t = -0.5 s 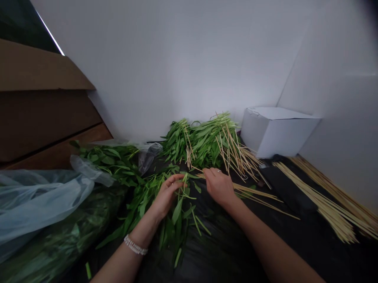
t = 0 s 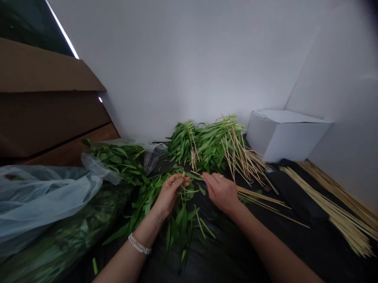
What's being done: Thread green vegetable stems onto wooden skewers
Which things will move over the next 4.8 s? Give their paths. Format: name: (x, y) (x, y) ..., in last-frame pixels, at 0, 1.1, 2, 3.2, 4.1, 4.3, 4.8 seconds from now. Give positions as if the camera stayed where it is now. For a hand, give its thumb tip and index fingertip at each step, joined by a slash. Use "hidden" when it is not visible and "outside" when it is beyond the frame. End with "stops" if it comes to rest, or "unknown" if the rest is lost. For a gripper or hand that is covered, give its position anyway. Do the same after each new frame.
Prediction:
wooden skewer: (226, 188) (225, 191) (231, 174) (222, 188) (220, 190) stops
right hand: (207, 180)/(203, 175) (202, 186)/(196, 181) (201, 182)/(202, 165) (204, 183)/(202, 182) (204, 186)/(197, 181) stops

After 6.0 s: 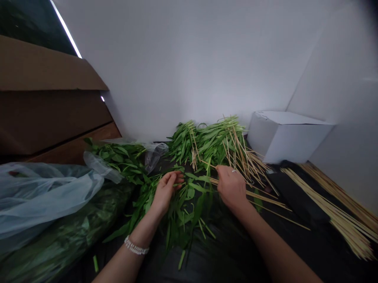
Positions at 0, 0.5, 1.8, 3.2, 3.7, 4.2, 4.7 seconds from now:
wooden skewer: (233, 179) (231, 182) (219, 188) (219, 191) (219, 194) (218, 193) (219, 196)
leafy green stem: (204, 190) (205, 192) (197, 198) (195, 199) stops
leafy green stem: hidden (173, 200) (179, 198) (180, 200) (180, 201) (180, 201) (185, 201)
left hand: (179, 173)/(181, 173) (178, 187)/(180, 184) (184, 178)/(182, 170) (185, 179)/(182, 177) (185, 181)/(182, 179) (184, 179)/(182, 178) (189, 183)/(189, 183)
right hand: (221, 173)/(216, 172) (217, 174)/(213, 175) (207, 184)/(203, 184) (206, 187)/(200, 184) (204, 190)/(199, 186) stops

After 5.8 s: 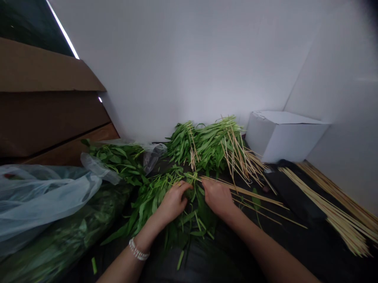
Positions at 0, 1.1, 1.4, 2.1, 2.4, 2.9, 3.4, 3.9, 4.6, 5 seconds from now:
wooden skewer: (221, 191) (220, 189) (215, 191) (215, 192) (215, 193) (214, 195) (214, 196) (214, 195) (215, 195) (227, 180)
leafy green stem: (196, 199) (196, 196) (191, 199) (191, 200) (191, 200) (191, 202) (190, 203) (191, 203) (192, 202) (201, 192)
leafy green stem: (190, 197) (189, 195) (186, 198) (186, 199) (186, 200) (186, 202) (186, 203) (187, 203) (188, 202) (196, 190)
leafy green stem: hidden (174, 189) (175, 198) (179, 199) (180, 200) (178, 202) (178, 204) (179, 203) (183, 202) (191, 189)
left hand: (180, 200)/(194, 191) (168, 172)/(164, 165) (177, 174)/(176, 174) (181, 178)/(180, 175) (182, 179)/(181, 177) (187, 183)/(186, 181) (191, 187)/(190, 185) (189, 185)/(189, 183) (185, 181)/(184, 181) (184, 183)/(186, 180)
right hand: (205, 185)/(203, 187) (208, 183)/(205, 184) (202, 187)/(197, 185) (202, 187)/(196, 185) (201, 189)/(196, 186) (199, 190)/(193, 187) (198, 191)/(194, 190) (198, 190)/(194, 189) (200, 188)/(196, 189) (214, 178)/(207, 171)

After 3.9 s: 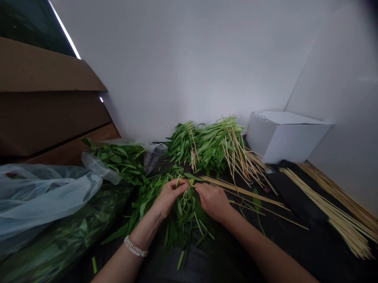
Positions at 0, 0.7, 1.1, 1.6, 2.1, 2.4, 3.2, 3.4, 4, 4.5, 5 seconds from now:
wooden skewer: (215, 196) (215, 195) (227, 180) (224, 182) (223, 183) (222, 183) (221, 184) (221, 184) (222, 185) (222, 185) (216, 188)
leafy green stem: (192, 203) (192, 202) (201, 192) (199, 194) (198, 194) (198, 194) (197, 195) (197, 196) (197, 195) (197, 196) (193, 197)
leafy green stem: (188, 203) (188, 202) (197, 190) (195, 193) (194, 193) (193, 193) (193, 195) (194, 195) (193, 195) (193, 195) (189, 197)
leafy green stem: (180, 203) (183, 202) (192, 189) (191, 191) (190, 192) (189, 192) (189, 193) (189, 193) (190, 193) (189, 193) (186, 195)
leafy green stem: hidden hidden hidden hidden hidden hidden hidden hidden (178, 203) (177, 197) (179, 193)
left hand: (189, 185)/(189, 183) (186, 181)/(184, 181) (184, 183)/(186, 180) (181, 192)/(186, 186) (181, 196)/(185, 189) (180, 184)/(184, 182) (184, 185)/(185, 185) (189, 187)/(191, 194) (184, 187)/(184, 192) (181, 181)/(179, 180) (177, 175)/(179, 171)
right hand: (199, 190)/(195, 189) (201, 189)/(197, 189) (215, 178)/(208, 171) (214, 180)/(206, 174) (212, 181)/(204, 174) (212, 181)/(203, 174) (211, 182)/(203, 175) (211, 182)/(203, 175) (211, 181)/(203, 175) (211, 182)/(203, 175) (205, 184)/(199, 178)

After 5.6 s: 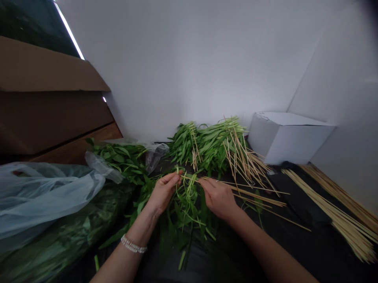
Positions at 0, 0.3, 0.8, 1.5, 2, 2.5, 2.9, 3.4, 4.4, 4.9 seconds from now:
wooden skewer: (215, 190) (215, 190) (214, 191) (230, 179) (228, 179) (226, 179) (219, 186) (215, 188) (214, 191) (214, 191)
leafy green stem: (193, 200) (193, 200) (193, 201) (208, 183) (207, 185) (204, 186) (197, 193) (193, 198) stops
leafy green stem: (189, 199) (189, 199) (189, 200) (204, 182) (202, 183) (200, 184) (193, 192) (189, 197) stops
leafy green stem: (186, 197) (186, 197) (186, 199) (200, 180) (199, 181) (197, 182) (189, 191) (186, 196) stops
leafy green stem: (178, 196) (179, 196) (181, 198) (196, 178) (195, 179) (193, 180) (186, 189) (183, 194) stops
leafy green stem: hidden hidden hidden (185, 218) (181, 209) (176, 203) (178, 193) (177, 196) stops
left hand: (181, 176)/(181, 172) (182, 178)/(182, 174) (185, 181)/(187, 178) (202, 220)/(199, 215) (197, 203)/(199, 202) (188, 181)/(188, 189) (181, 177)/(179, 172) (180, 176)/(181, 173) (183, 179)/(183, 178) (171, 181)/(170, 184)
right hand: (206, 187)/(198, 181) (206, 188)/(198, 182) (206, 189)/(197, 183) (221, 172)/(216, 166) (219, 174)/(214, 168) (218, 175)/(212, 169) (210, 181)/(203, 177) (206, 186)/(199, 183) (205, 188)/(197, 184) (204, 189)/(197, 185)

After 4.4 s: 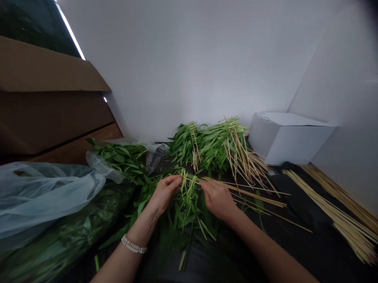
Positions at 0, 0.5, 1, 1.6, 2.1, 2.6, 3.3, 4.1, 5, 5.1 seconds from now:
left hand: (184, 179)/(184, 178) (171, 182)/(171, 184) (181, 179)/(179, 179) (175, 172)/(178, 174) (183, 179)/(182, 179) (187, 181)/(184, 182) (186, 181)/(184, 182) (185, 179)/(185, 178) (182, 177)/(179, 178) (177, 174)/(175, 176)
right hand: (205, 188)/(198, 184) (205, 189)/(198, 186) (204, 191)/(196, 187) (204, 186)/(197, 185) (204, 188)/(197, 186) (204, 187)/(197, 185) (203, 190)/(196, 187) (203, 189)/(196, 187) (201, 194)/(194, 194) (202, 194)/(196, 194)

